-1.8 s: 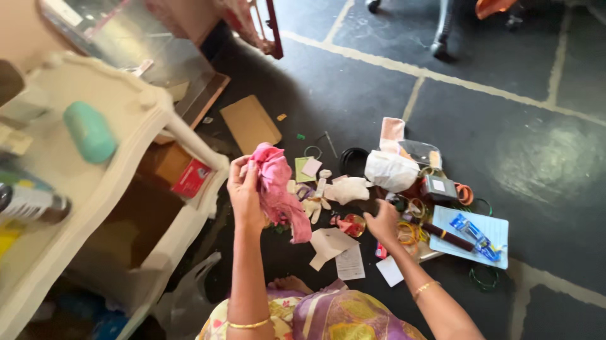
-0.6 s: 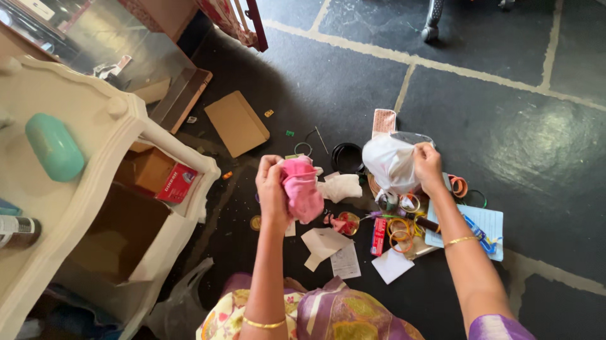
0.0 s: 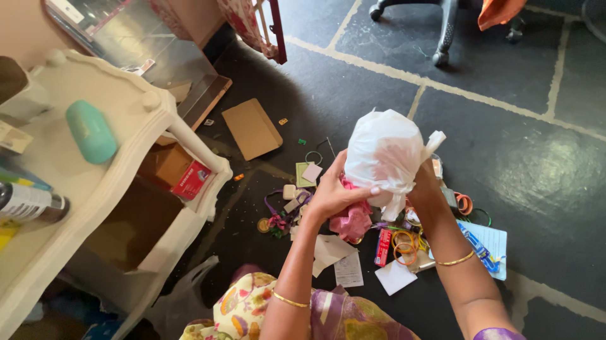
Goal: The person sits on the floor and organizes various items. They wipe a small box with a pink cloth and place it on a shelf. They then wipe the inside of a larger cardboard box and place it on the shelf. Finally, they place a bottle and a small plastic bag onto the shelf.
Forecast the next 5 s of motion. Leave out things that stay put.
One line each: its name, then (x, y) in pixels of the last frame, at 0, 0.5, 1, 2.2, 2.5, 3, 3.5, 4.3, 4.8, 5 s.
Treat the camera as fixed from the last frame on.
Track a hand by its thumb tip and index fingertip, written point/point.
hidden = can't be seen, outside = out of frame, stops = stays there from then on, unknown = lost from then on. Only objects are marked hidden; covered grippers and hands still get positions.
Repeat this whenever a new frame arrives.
pink cloth: (351, 217) (341, 218) (333, 210) (319, 192) (314, 193) (292, 192) (284, 216) (279, 233) (281, 225) (271, 228)
white plastic bag: (385, 157) (358, 150) (333, 134) (339, 179) (332, 165) (321, 194) (308, 207) (313, 154) (300, 152) (294, 159)
left hand: (378, 191)/(360, 148) (354, 181)/(352, 156) (347, 164)/(342, 151) (307, 150)/(303, 155) (307, 149)/(295, 159) (266, 146)/(271, 146) (276, 174)/(287, 160) (294, 186)/(306, 175) (285, 182)/(286, 162) (271, 185)/(277, 157)
right hand: (395, 138)/(388, 137) (405, 135)/(405, 116) (379, 148)/(377, 147) (347, 160)/(344, 139) (355, 138)/(354, 130) (347, 165)/(339, 167) (304, 176)/(300, 162) (334, 169)/(332, 132) (333, 165)/(318, 133) (330, 162)/(312, 136)

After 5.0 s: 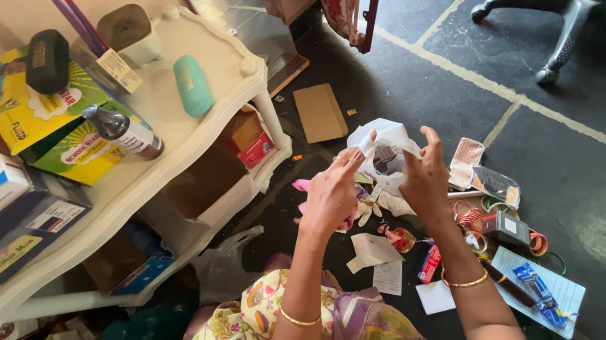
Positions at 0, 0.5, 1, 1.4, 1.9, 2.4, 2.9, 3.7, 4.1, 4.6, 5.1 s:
pink cloth: (343, 215) (333, 199) (305, 203) (248, 199) (199, 192) (198, 185) (188, 190) (196, 192) (192, 191) (190, 189) (187, 188)
white plastic bag: (383, 153) (337, 166) (297, 156) (246, 135) (168, 105) (184, 101) (164, 102) (167, 101) (172, 100) stops
round translucent bluish container: hidden hidden hidden hidden hidden hidden hidden hidden (216, 62) (238, 28) (240, 56)
left hand: (351, 174)/(366, 147) (321, 171)/(334, 147) (295, 165)/(297, 145) (224, 159)/(226, 139) (180, 156)/(128, 131) (181, 155)/(166, 130) (172, 158)/(145, 133) (187, 158)/(141, 132) (187, 155)/(134, 128) (184, 155)/(126, 127) (186, 153)/(130, 122)
right hand: (409, 165)/(401, 135) (371, 184)/(353, 159) (336, 195)/(330, 160) (250, 156)/(269, 119) (192, 117)/(188, 67) (237, 118)/(214, 76) (200, 118)/(177, 110) (203, 94)/(191, 86) (223, 73)/(218, 55) (244, 36)/(251, 15) (225, 64)/(239, 41)

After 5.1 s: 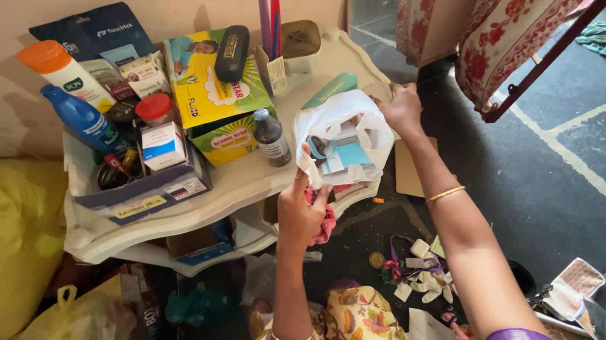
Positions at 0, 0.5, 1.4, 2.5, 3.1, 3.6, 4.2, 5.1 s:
white plastic bag: (344, 138) (338, 134) (336, 134) (329, 129) (328, 133) (328, 132) (327, 134) (330, 131)
round translucent bluish container: (388, 96) hidden hidden hidden (375, 101) stops
small clear box with yellow and red contents: hidden hidden hidden hidden (357, 131) (352, 139) (355, 115) hidden
left hand: (330, 185)/(302, 143) (332, 188)/(311, 151) (325, 186)/(296, 145) (323, 185)/(294, 144) (325, 181)/(287, 140) (328, 181)/(289, 141) (328, 181)/(292, 138) (328, 183)/(298, 140)
right hand: (371, 99)/(394, 82) (342, 175)/(336, 152) (367, 146)/(367, 143) (341, 128)/(335, 121) (370, 123)/(351, 121) (360, 129)/(345, 128) (378, 113)/(357, 99) (351, 145)/(356, 128)

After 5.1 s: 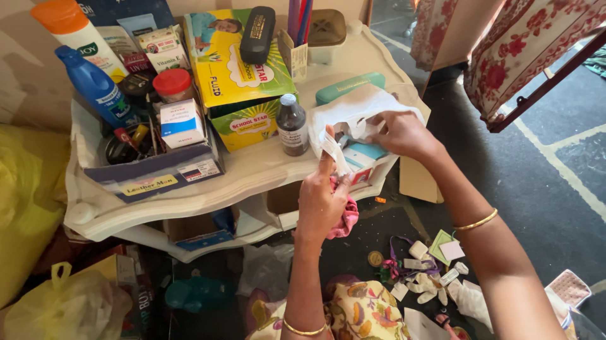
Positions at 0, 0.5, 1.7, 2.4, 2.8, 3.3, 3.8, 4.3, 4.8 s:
pink cloth: (346, 218) (345, 218) (335, 216) (335, 215) (339, 214) (339, 216) (339, 216) (328, 217) (323, 213)
small pink jewelry box: hidden hidden (380, 128) (383, 130) (366, 150) (359, 160) (359, 165) (368, 134) hidden
left hand: (351, 174)/(326, 127) (350, 175)/(327, 130) (338, 175)/(328, 134) (339, 173)/(326, 130) (356, 174)/(317, 125) (355, 174)/(320, 127) (352, 175)/(315, 126) (335, 169)/(323, 151) (324, 166)/(316, 154)
right hand: (370, 140)/(375, 123) (381, 126)/(374, 124) (396, 123)/(384, 112) (401, 127)/(396, 113) (391, 146)/(381, 136) (373, 171)/(379, 165) (361, 179)/(376, 159) (364, 150)/(374, 120) (359, 128)/(357, 126)

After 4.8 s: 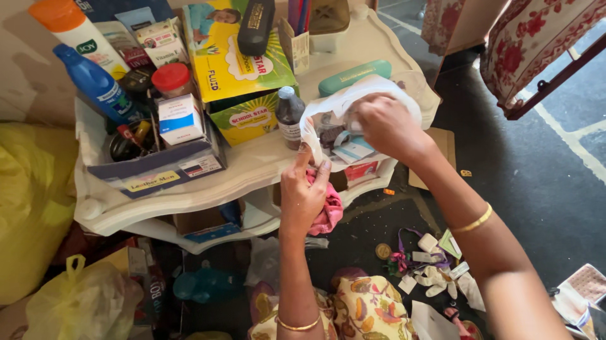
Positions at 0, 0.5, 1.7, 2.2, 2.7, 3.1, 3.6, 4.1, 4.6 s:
pink cloth: (327, 210) (325, 207) (333, 209) (337, 212) (336, 210) (336, 209) (332, 209) (332, 208) (337, 218)
white plastic bag: (353, 115) (352, 112) (351, 117) (349, 125) (347, 123) (349, 123) (360, 127) (358, 127) (360, 118)
round translucent bluish container: (409, 88) (409, 88) (409, 88) (409, 88) (409, 88) (409, 88) (409, 88) (441, 79) hidden
round clear container of gold jewelry: hidden hidden (379, 143) (388, 132) (372, 143) (345, 127) (342, 133) (339, 133) (342, 128)
left hand: (328, 161)/(320, 149) (327, 162)/(312, 142) (334, 164)/(320, 144) (341, 162)/(333, 158) (336, 159)/(331, 151) (332, 159)/(329, 150) (328, 158)/(323, 144) (334, 161)/(317, 128) (344, 167)/(325, 129)
right hand: (366, 121)/(364, 119) (336, 131)/(331, 127) (408, 129)/(386, 121) (418, 134)/(419, 105) (398, 138)/(401, 116) (351, 117)/(354, 106) (412, 93)/(421, 68) (427, 96)/(436, 85) (375, 125)/(376, 105)

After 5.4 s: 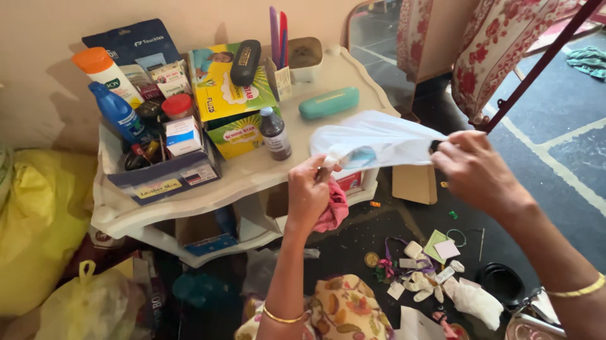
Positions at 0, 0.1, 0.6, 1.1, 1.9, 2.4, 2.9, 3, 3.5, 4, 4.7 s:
pink cloth: (331, 205) (347, 211) (442, 259) (505, 312) (511, 306) (495, 303) (448, 283) (447, 281) (484, 307) (482, 299) (502, 305)
white plastic bag: (374, 140) (407, 160) (503, 290) (565, 338) (555, 314) (558, 326) (520, 264) (520, 262) (539, 303) (539, 293) (547, 299)
left hand: (332, 166)/(336, 159) (344, 172)/(347, 162) (495, 214)/(491, 215) (584, 279)/(586, 258) (551, 262)/(540, 247) (561, 244)/(546, 244) (486, 225)/(480, 224) (487, 226)/(484, 220) (536, 264)/(531, 240) (535, 261)/(540, 243) (554, 257)/(539, 252)
right hand: (448, 164)/(433, 156) (484, 174)/(467, 164) (565, 268)/(554, 263) (594, 229)/(587, 229) (556, 277)/(548, 271) (579, 259)/(594, 264) (593, 239)/(601, 242) (581, 250)/(590, 251) (538, 233)/(542, 231) (541, 238)/(555, 233) (544, 240)/(548, 236)

